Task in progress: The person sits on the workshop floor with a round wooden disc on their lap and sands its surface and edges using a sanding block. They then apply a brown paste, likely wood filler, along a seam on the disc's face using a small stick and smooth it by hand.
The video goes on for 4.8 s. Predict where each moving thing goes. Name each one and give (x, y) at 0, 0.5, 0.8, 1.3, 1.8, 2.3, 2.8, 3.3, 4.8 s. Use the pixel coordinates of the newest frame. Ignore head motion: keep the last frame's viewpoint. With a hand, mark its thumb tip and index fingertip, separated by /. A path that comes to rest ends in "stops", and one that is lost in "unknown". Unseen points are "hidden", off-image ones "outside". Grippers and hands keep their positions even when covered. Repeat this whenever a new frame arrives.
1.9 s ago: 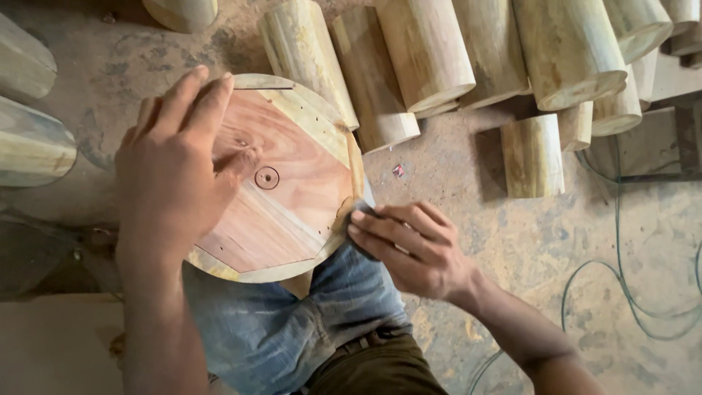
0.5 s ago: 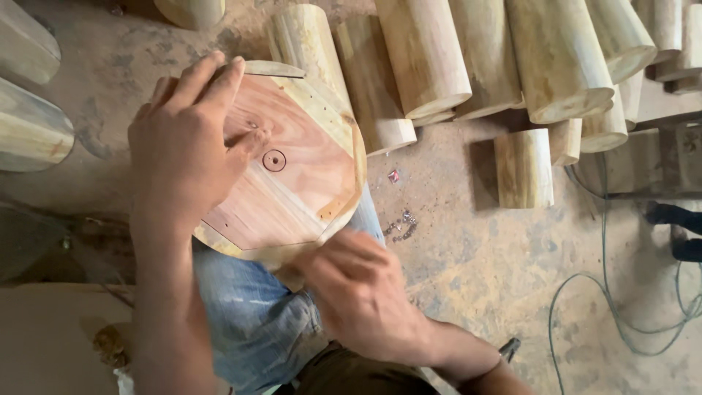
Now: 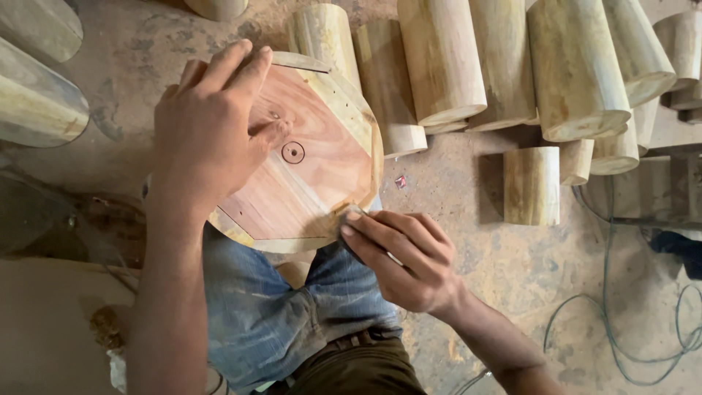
wooden cylinder with round pinkish end face: (287, 153) (291, 153) (295, 152) (297, 152) (296, 152) (297, 154) (298, 156) (303, 166) (307, 170)
small dark putty scraper: (349, 226) (344, 238) (348, 221) (384, 223) (377, 220) (345, 216) (349, 279) (417, 189) (385, 205)
left hand: (283, 128)/(262, 51) (284, 124)/(267, 51) (287, 124)/(267, 51) (291, 122)/(270, 48) (293, 124)/(273, 51) (289, 125)/(271, 51) (298, 142)/(274, 51) (291, 162)/(222, 97) (310, 178)/(276, 104)
right hand: (359, 242)/(347, 231) (368, 257)/(355, 247) (372, 225)/(362, 224) (396, 228)/(388, 216) (377, 229)/(377, 222) (353, 225)/(351, 215) (375, 277)/(362, 278) (426, 201)/(423, 186) (412, 212)/(398, 213)

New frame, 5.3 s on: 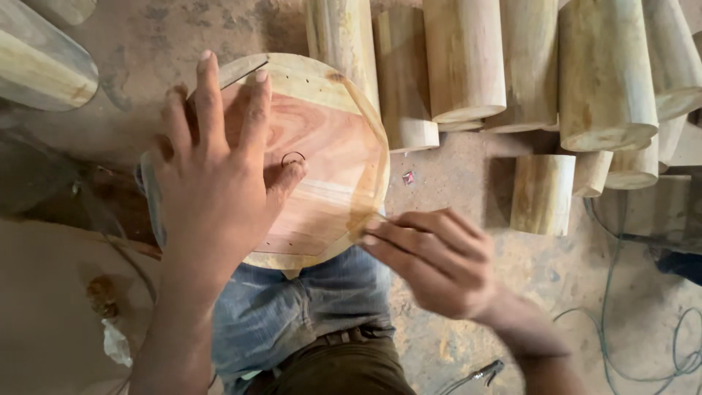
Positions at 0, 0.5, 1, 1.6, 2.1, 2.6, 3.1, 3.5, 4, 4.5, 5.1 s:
wooden cylinder with round pinkish end face: (290, 162) (289, 163) (290, 165) (291, 164) (285, 156) (307, 151) stops
small dark putty scraper: (367, 230) (340, 275) (378, 225) (285, 295) (433, 94) (460, 166) (355, 214) (369, 213) (389, 203) (309, 256) (344, 234)
left hand: (297, 172)/(261, 86) (298, 173)/(262, 84) (302, 170)/(261, 85) (295, 171)/(259, 78) (224, 134)/(206, 69) (262, 148)/(218, 72) (274, 151)/(217, 59) (271, 148)/(215, 56) (270, 149)/(215, 57) (273, 153)/(214, 59) (276, 149)/(215, 67)
right hand: (372, 248)/(372, 243) (339, 280)/(331, 268) (374, 236)/(374, 227) (298, 303)/(293, 291) (445, 101)/(428, 101) (460, 170)/(458, 156) (364, 238)/(356, 221) (379, 233)/(371, 221) (392, 205)/(390, 197) (322, 263)/(318, 252) (352, 268)/(345, 255)

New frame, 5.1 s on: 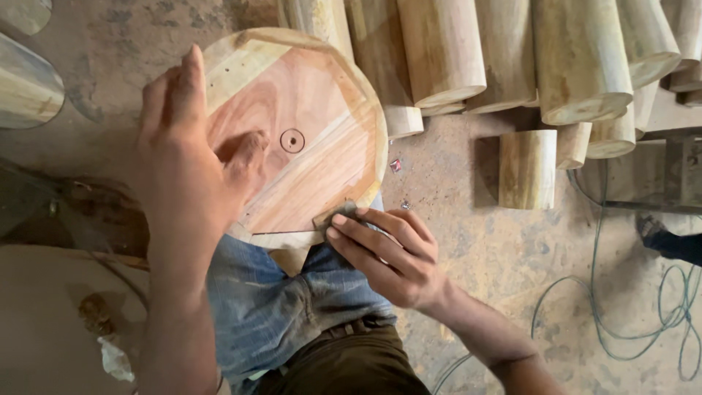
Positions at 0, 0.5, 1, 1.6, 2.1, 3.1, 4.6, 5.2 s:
wooden cylinder with round pinkish end face: (288, 140) (290, 139) (291, 140) (251, 152) (276, 139) stops
small dark putty scraper: (338, 218) (319, 223) (385, 210) (397, 93) (390, 136) (348, 212) (344, 212) (350, 206)
left hand: (262, 140)/(192, 59) (263, 140)/(194, 56) (258, 148)/(195, 67) (223, 191)/(188, 135) (230, 140)/(171, 49) (249, 137)/(190, 45) (250, 137)/(186, 44) (247, 135)/(183, 41)
right hand: (349, 251)/(341, 238) (342, 238)/(330, 239) (409, 220)/(389, 219) (400, 99)/(389, 108) (394, 140)/(397, 128) (368, 237)/(353, 217) (360, 220)/(343, 215) (380, 205)/(346, 196)

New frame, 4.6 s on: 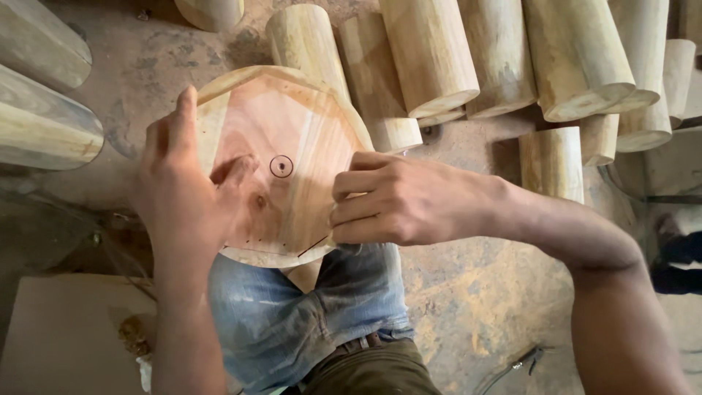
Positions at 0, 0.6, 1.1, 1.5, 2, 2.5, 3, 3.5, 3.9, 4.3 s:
wooden cylinder with round pinkish end face: (280, 167) (277, 168) (284, 166) (292, 161) (293, 159) stops
small dark putty scraper: (338, 229) (342, 224) (351, 239) (333, 253) (355, 261) (360, 246) (360, 239) (369, 243) (393, 247) (365, 237)
left hand: (252, 166)/(188, 92) (249, 164)/(185, 90) (258, 162)/(195, 90) (269, 160)/(200, 88) (270, 153)/(203, 84) (269, 156)/(202, 87) (271, 158)/(206, 87) (270, 157)/(206, 87) (268, 148)/(204, 79) (275, 148)/(221, 91)
right hand: (354, 236)/(337, 232) (373, 221)/(335, 215) (374, 229)/(353, 235) (351, 255)/(335, 246) (369, 265)/(351, 261) (391, 244)/(365, 239) (377, 253)/(365, 245) (380, 242)/(368, 236) (397, 244)/(386, 241) (382, 246)/(371, 231)

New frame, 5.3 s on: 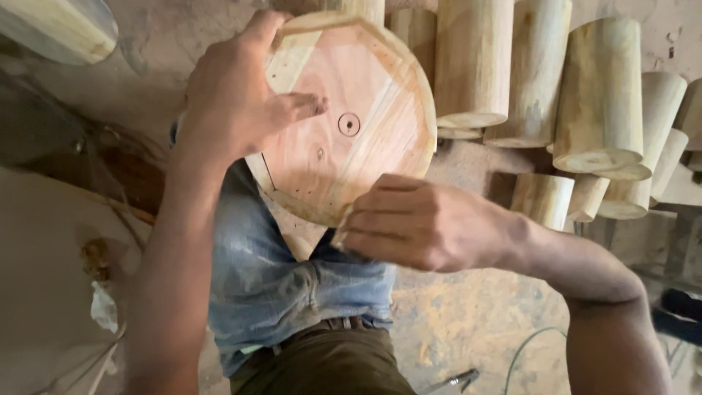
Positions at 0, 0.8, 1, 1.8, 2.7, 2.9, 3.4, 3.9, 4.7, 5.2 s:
small dark putty scraper: (342, 236) (396, 206) (394, 205) (279, 178) (299, 228) (269, 202) (332, 236) (299, 224) (322, 229) (347, 223)
left hand: (324, 106)/(288, 24) (304, 73)/(281, 27) (304, 74)/(282, 29) (289, 73)/(306, 15) (292, 82)/(303, 16) (285, 84)/(298, 23) (290, 84)/(296, 24) (288, 84)/(291, 24) stops
right hand: (358, 245)/(341, 238) (411, 219)/(402, 201) (403, 213)/(398, 200) (281, 191)/(281, 179) (318, 219)/(296, 213) (287, 199)/(260, 189) (353, 235)/(338, 226) (310, 234)/(302, 218) (346, 218)/(321, 216) (347, 231)/(348, 222)

